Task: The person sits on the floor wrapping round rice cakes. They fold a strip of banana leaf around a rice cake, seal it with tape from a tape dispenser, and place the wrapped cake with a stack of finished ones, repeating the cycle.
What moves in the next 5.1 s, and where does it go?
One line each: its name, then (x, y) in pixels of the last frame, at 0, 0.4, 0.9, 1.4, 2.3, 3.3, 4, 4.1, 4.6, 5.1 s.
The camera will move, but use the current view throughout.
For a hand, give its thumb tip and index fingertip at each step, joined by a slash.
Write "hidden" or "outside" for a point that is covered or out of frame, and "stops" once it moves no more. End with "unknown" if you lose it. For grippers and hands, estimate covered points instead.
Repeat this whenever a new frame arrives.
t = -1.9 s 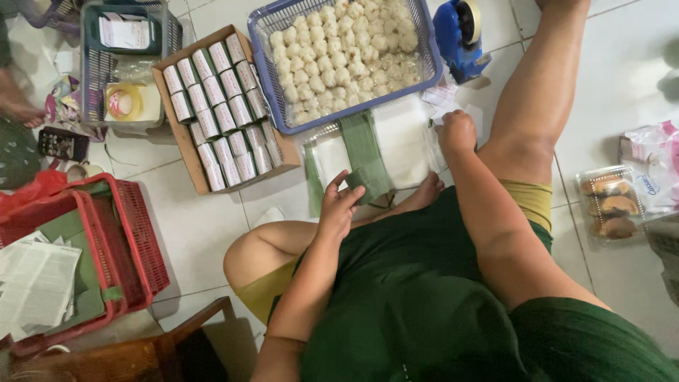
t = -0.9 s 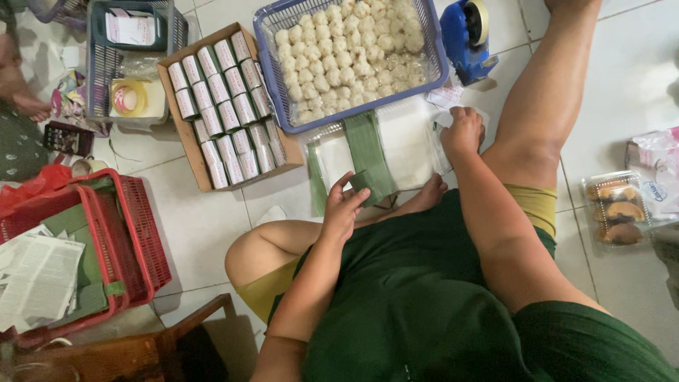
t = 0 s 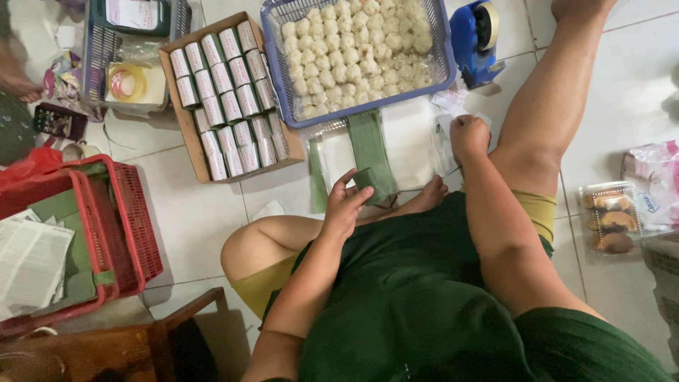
folded banana leaf packet: (367, 183) (364, 185) (368, 186) (367, 186) (363, 186) (383, 203) (386, 205) (387, 206) (384, 212) (380, 212)
white printed paper label: hidden (395, 160) (387, 178) (381, 181) (363, 184) (384, 206) (389, 210) (388, 211) (384, 214) (379, 210)
left hand: (369, 189)/(357, 170) (363, 190)/(351, 169) (364, 193)/(350, 168) (364, 192)/(348, 167) (364, 193)/(345, 167) (384, 203)/(377, 189) (381, 199)/(374, 193) (383, 199)/(378, 193) (382, 201)/(382, 195) (377, 195)/(381, 190)
right hand: (452, 118)/(458, 117) (405, 163)/(406, 155) (393, 175)/(394, 175) (388, 179)/(390, 178) (375, 192)/(376, 187) (408, 188)/(403, 160) (392, 197)/(387, 190) (394, 198)/(389, 193) (394, 206)/(399, 191) (402, 228)/(388, 209)

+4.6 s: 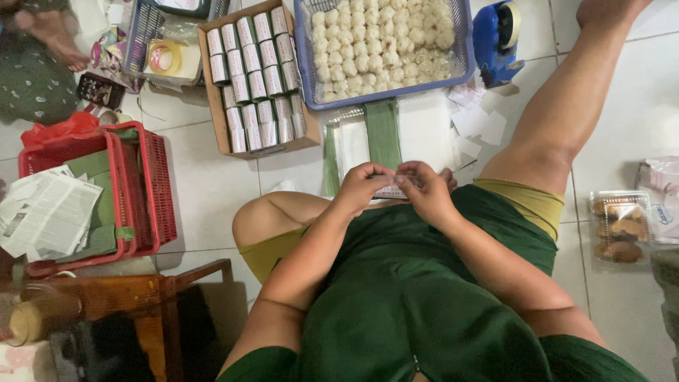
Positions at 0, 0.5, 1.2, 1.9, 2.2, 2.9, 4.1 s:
folded banana leaf packet: (390, 188) (386, 184) (382, 177) (383, 174) (388, 170) (388, 157) (388, 157)
left hand: (389, 178)/(390, 173) (385, 170)/(390, 167) (390, 182)/(388, 168) (382, 175)/(370, 151) (387, 171)/(376, 147) (390, 160)/(374, 135) (382, 171)/(384, 161)
right hand: (401, 181)/(406, 168) (405, 198)/(394, 176) (398, 194)/(395, 163) (509, 54)/(515, 55) (518, 51)/(518, 52) (448, 116)/(451, 101) (410, 160)/(410, 136)

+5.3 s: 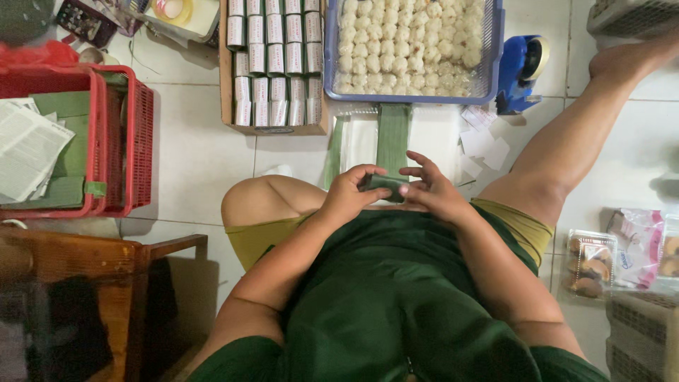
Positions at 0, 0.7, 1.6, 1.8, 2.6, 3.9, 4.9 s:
folded banana leaf packet: (388, 188) (403, 188) (305, 88) (285, 79) (235, 53) stops
white printed paper label: hidden (403, 186) (305, 87) (285, 78) (235, 52) stops
translucent plastic sheet: hidden hidden (436, 138) (436, 138) (436, 138) (407, 188) (558, 79)
left hand: (387, 193)/(385, 173) (395, 207)/(393, 177) (318, 92)/(296, 78) (297, 87)/(275, 72) (242, 52)/(237, 42) (398, 169)/(397, 169) (402, 163)/(404, 163)
right hand: (404, 189)/(410, 154) (414, 204)/(415, 172) (418, 176)/(426, 148) (424, 171)/(434, 145) (439, 154)/(460, 144) (424, 171)/(418, 168) (595, 38)/(589, 45)

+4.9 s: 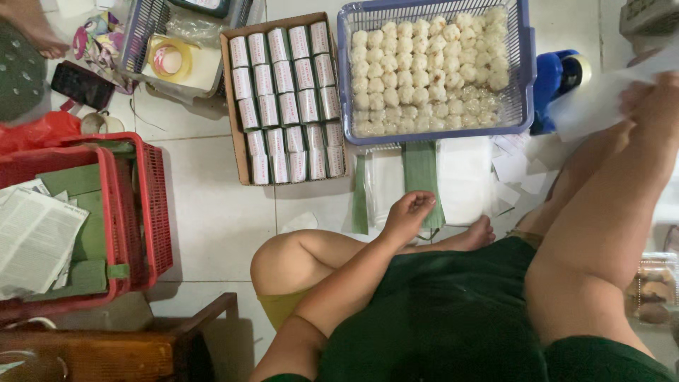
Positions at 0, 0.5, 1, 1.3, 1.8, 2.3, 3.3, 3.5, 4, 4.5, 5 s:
translucent plastic sheet: (599, 101) (486, 107) (434, 106) (436, 104) (453, 71) (449, 218) (460, 247) (456, 251) (437, 204) (456, 219) (451, 212)
round white rice cake: hidden hidden (436, 88) (438, 88) (443, 75) (445, 191) (440, 213) (448, 209) (440, 195) (452, 223) (446, 221)
left hand: (432, 201)/(433, 198) (439, 212)/(435, 206) (447, 219)/(447, 214) (445, 219)/(444, 214) (441, 211)/(434, 203) (430, 200)/(432, 191) (426, 187)/(442, 181) (435, 187)/(455, 179) (424, 205)/(436, 167) (422, 216)/(457, 205) (447, 225)/(445, 201)
right hand: (641, 55)/(634, 63) (453, 83)/(456, 85) (436, 63)/(433, 75) (434, 66)/(432, 71) (435, 73)/(435, 63) (455, 195)/(445, 182) (451, 235)/(448, 214) (446, 225)/(457, 204) (473, 244)/(471, 233) (470, 201)/(469, 196) (484, 215)/(498, 176)

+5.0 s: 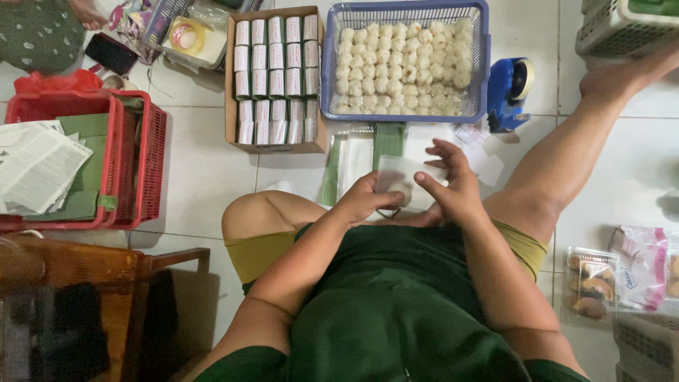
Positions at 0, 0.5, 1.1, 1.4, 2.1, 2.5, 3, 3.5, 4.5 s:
translucent plastic sheet: (401, 183) (395, 190) (389, 193) (399, 178) (415, 168) (401, 161) (393, 167) (391, 187) hidden
round white rice cake: (400, 195) (405, 198) (389, 196) (398, 180) (414, 175) (400, 167) (393, 173) (392, 193) hidden
banana leaf strip: (389, 144) (389, 144) (389, 144) (389, 144) (384, 161) (399, 180) (394, 184) (391, 196) (406, 193)
left hand: (398, 196)/(401, 177) (404, 199)/(403, 190) (386, 185)/(397, 179) (385, 161)/(393, 174) (375, 148)/(367, 148) (386, 171)/(395, 157) (393, 178)/(395, 172) (388, 178)/(397, 175) (403, 200)/(405, 192)
right hand: (420, 176)/(436, 145) (406, 180)/(411, 176) (407, 206)/(404, 188) (408, 194)/(414, 177) (418, 182)/(417, 177) (405, 174)/(406, 165) (399, 179)/(403, 173) (411, 217)/(381, 200) (412, 193)/(410, 176)

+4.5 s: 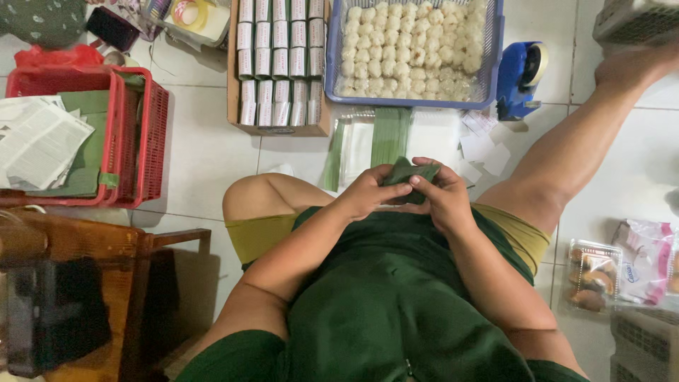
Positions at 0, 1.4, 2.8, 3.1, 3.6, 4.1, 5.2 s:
banana leaf strip: (410, 179) (393, 172) (416, 173) (411, 172) (403, 172) (404, 171) (377, 175)
clear plastic wrapper strip: hidden (354, 145) (343, 139) (347, 139) (389, 171) (402, 169) (376, 176)
left hand: (406, 187)/(408, 180) (380, 169)/(385, 161) (353, 138)/(350, 136) (344, 139)/(340, 119) (382, 175)/(398, 158) (399, 173)/(388, 158) (374, 175)/(364, 159)
right hand: (415, 180)/(414, 163) (400, 194)/(394, 174) (417, 174)/(416, 169) (413, 173)/(413, 168) (410, 172)/(405, 169) (415, 173)/(407, 171) (453, 145)/(459, 139)

